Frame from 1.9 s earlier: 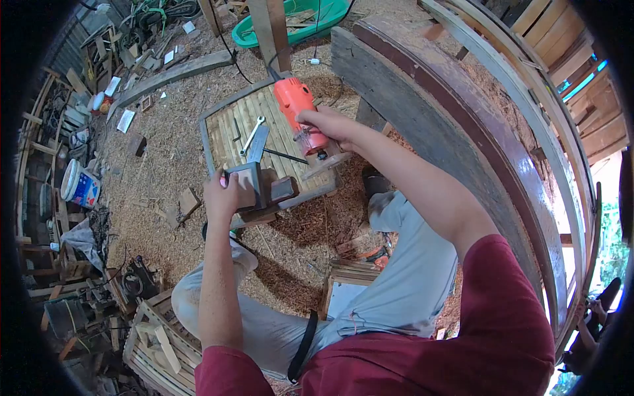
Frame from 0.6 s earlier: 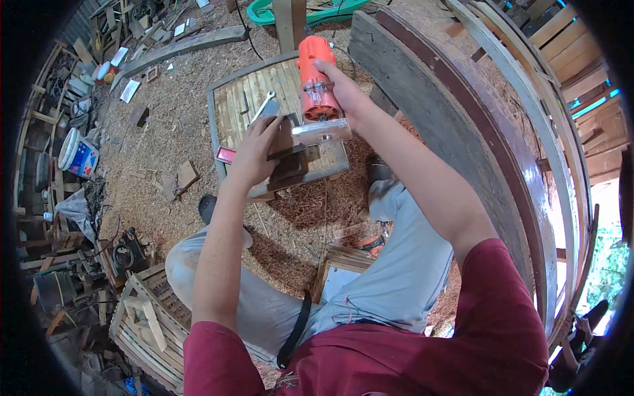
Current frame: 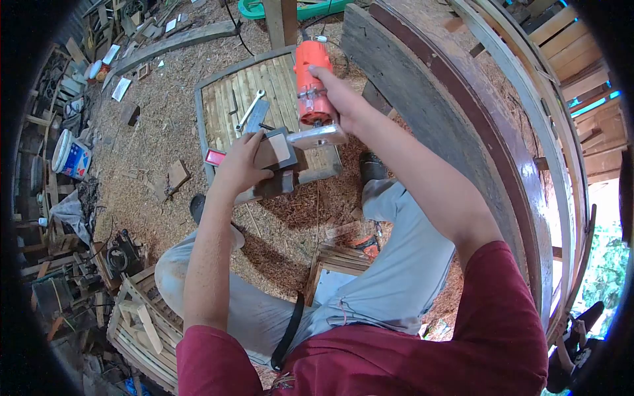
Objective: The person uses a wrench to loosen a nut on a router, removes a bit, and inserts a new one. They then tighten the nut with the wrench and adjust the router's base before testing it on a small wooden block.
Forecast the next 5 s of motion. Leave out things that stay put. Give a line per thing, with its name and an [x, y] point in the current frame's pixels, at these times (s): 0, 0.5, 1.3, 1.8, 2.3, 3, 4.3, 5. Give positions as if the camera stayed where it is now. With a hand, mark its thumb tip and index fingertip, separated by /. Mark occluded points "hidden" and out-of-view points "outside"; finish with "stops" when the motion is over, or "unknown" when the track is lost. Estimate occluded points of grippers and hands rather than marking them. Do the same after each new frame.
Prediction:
orange trim router: [314, 91] [271, 124] [262, 133] [259, 133] [253, 136] [249, 139] [249, 132] [245, 133]
silver combination wrench: [251, 110] [251, 110] [251, 110] [251, 110] [251, 110] [251, 110] [251, 110] [242, 95]
gray and tan wooden block: [275, 150] [256, 159] [276, 155] stops
small dark reddish wooden block: [280, 183] [280, 183] [280, 183] [280, 183] [280, 183] [297, 207] [306, 119] [306, 119]
left hand: [268, 176]/[262, 130] [253, 165]/[242, 139] [255, 153]/[256, 155] [248, 149]/[246, 145] [233, 146]/[238, 146] [241, 162]/[240, 145] [234, 138]/[231, 141] [241, 145]/[232, 149]
right hand: [311, 68]/[304, 84] [260, 107]/[267, 119] [256, 120]/[278, 120] [268, 124]/[283, 119] [293, 156]/[307, 146] [302, 216]/[299, 208] [275, 93]/[268, 84] [273, 97]/[257, 92]

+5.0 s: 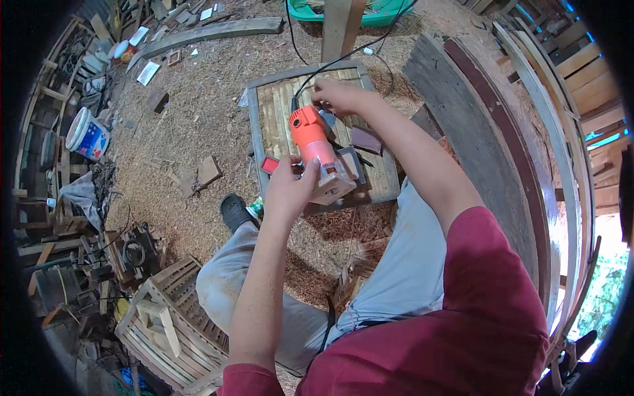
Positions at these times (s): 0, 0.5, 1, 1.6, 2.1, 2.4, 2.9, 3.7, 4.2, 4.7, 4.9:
orange trim router: [316, 148] [317, 149] [334, 149] [357, 139] [361, 135] [370, 134] [364, 133] stops
silver combination wrench: [323, 109] [337, 116] [404, 96] [489, 90] [418, 114] [409, 127] [437, 114] [406, 128] [421, 100] [411, 109] [411, 107]
left hand: [315, 162]/[297, 162] [329, 162]/[301, 164] [334, 152]/[319, 148] [363, 138]/[345, 130] [366, 144]/[348, 128] [371, 150]/[357, 131] [363, 145]/[355, 130] [352, 145]/[347, 137] [353, 139]/[350, 134] [359, 137]/[350, 133] [358, 135]/[349, 131]
right hand: [336, 111]/[319, 102] [346, 111]/[338, 107] [413, 91]/[409, 90] [453, 85]/[442, 109] [407, 117]/[397, 120] [404, 130]/[394, 127] [422, 103]/[407, 99] [401, 128]/[395, 130] [397, 92]/[389, 91] [401, 85]/[392, 103] [397, 81]/[389, 100]

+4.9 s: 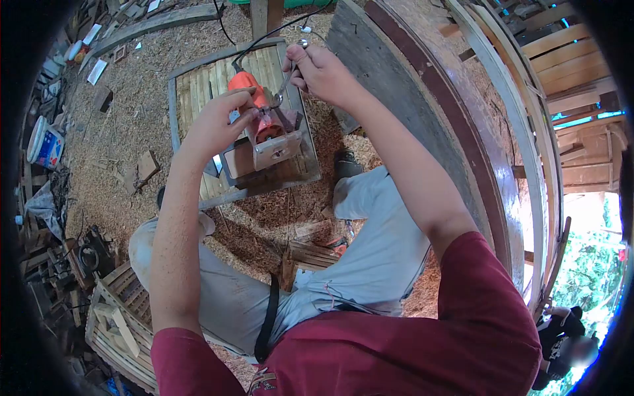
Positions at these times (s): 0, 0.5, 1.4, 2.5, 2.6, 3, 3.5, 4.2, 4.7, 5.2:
orange trim router: [258, 113] [258, 112] [259, 112] [257, 111] [257, 111] [251, 109] [203, 109] [241, 130] [259, 140] [261, 147]
silver combination wrench: [290, 73] [277, 75] [273, 76] [297, 81] [305, 77] [322, 66] [351, 64] [338, 143] [316, 161] [304, 166]
left hand: [253, 114]/[245, 111] [252, 114]/[248, 108] [256, 112]/[256, 92] [275, 105]/[256, 93] [283, 111]/[258, 91] [261, 92]/[240, 85] [177, 86]/[212, 84] [235, 112]/[237, 106] [243, 119]/[239, 102] [248, 127]/[230, 105]
right hand: [288, 49]/[286, 71] [268, 51]/[275, 71] [262, 58]/[273, 71] [291, 67]/[298, 83] [299, 61]/[303, 78] [320, 51]/[319, 66] [357, 47]/[344, 64] [361, 128]/[347, 130] [321, 152]/[328, 148] [306, 151]/[314, 147]

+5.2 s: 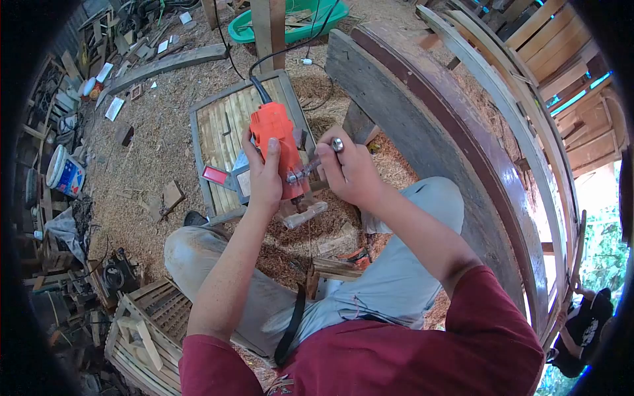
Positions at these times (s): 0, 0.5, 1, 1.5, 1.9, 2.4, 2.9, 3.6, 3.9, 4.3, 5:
orange trim router: [281, 156] [285, 159] [278, 161] [251, 151] [275, 161] [288, 164] [293, 168] [292, 171] [278, 168] [275, 167] [245, 148]
silver combination wrench: [317, 161] [319, 163] [312, 170] [287, 179] [345, 140] [326, 164] [325, 165] [319, 172] [313, 181] [311, 188] [324, 150]
left hand: [270, 139]/[254, 126] [280, 141]/[257, 128] [263, 138]/[258, 133] [228, 128]/[236, 125] [265, 139]/[249, 130] [282, 144]/[260, 129] [298, 152]/[267, 128] [295, 154]/[264, 131] [274, 145]/[252, 133] [264, 144]/[255, 141] [216, 129]/[247, 127]
right hand: [317, 149]/[323, 146] [318, 151]/[323, 149] [311, 168]/[313, 163] [291, 191]/[288, 184] [359, 118]/[349, 129] [326, 139]/[327, 152] [323, 138]/[326, 153] [317, 152]/[322, 156] [314, 168]/[318, 167] [308, 184]/[309, 183] [315, 142]/[315, 151]

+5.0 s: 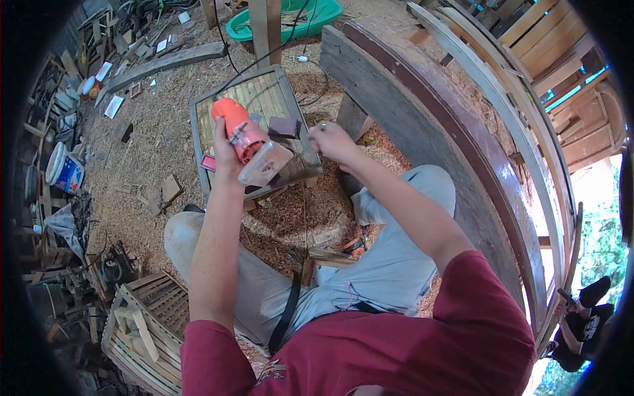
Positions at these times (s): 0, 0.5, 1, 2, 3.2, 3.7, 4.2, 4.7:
orange trim router: [243, 135] [248, 137] [244, 140] [271, 140] [274, 170] [257, 171] [268, 173] [265, 155]
silver combination wrench: [317, 137] [297, 144] [293, 154] [293, 154] [293, 154] [293, 158] [298, 148] [323, 107]
left hand: [216, 116]/[245, 115] [218, 119]/[251, 119] [216, 129]/[245, 121] [251, 119]/[269, 117] [264, 138]/[269, 133] [224, 131]/[242, 128] [242, 145]/[271, 140] [234, 125]/[268, 123]
right hand: [309, 129]/[309, 138] [302, 134]/[308, 128] [272, 181]/[280, 122] [284, 160]/[280, 158] [277, 213]/[277, 196] [292, 152]/[291, 146] [302, 152]/[295, 145] [342, 101]/[328, 103]

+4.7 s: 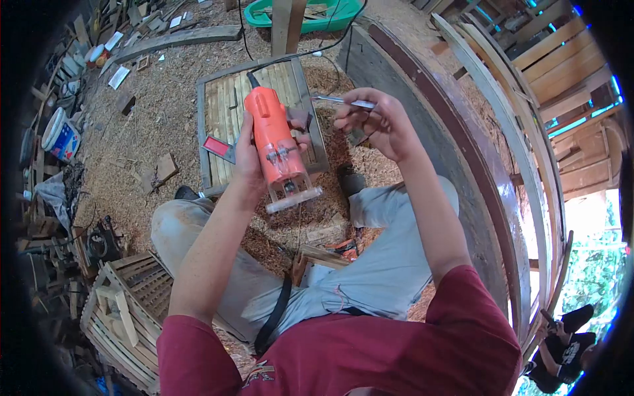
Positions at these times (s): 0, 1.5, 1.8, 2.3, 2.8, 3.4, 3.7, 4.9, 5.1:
orange trim router: [276, 144] [292, 149] [285, 149] [261, 136] [290, 138] [301, 140] [289, 134] [300, 140] [290, 132]
silver combination wrench: [344, 102] [325, 138] [325, 142] [305, 164] [341, 133] [333, 134] [331, 139] [333, 136] [331, 142]
left hand: [249, 108]/[284, 110] [287, 121]/[282, 111] [275, 120]/[277, 116] [242, 106]/[258, 111] [280, 108]/[282, 101] [297, 113]/[295, 104] [277, 104]/[291, 105] [297, 111]/[296, 103] [280, 101]/[288, 100]
right hand: [369, 99]/[353, 99] [326, 115]/[325, 136] [326, 126]/[324, 144] [301, 163]/[295, 162] [346, 121]/[338, 136] [337, 116]/[332, 137] [334, 133]/[331, 144] [337, 119]/[331, 138] [331, 137]/[329, 147]

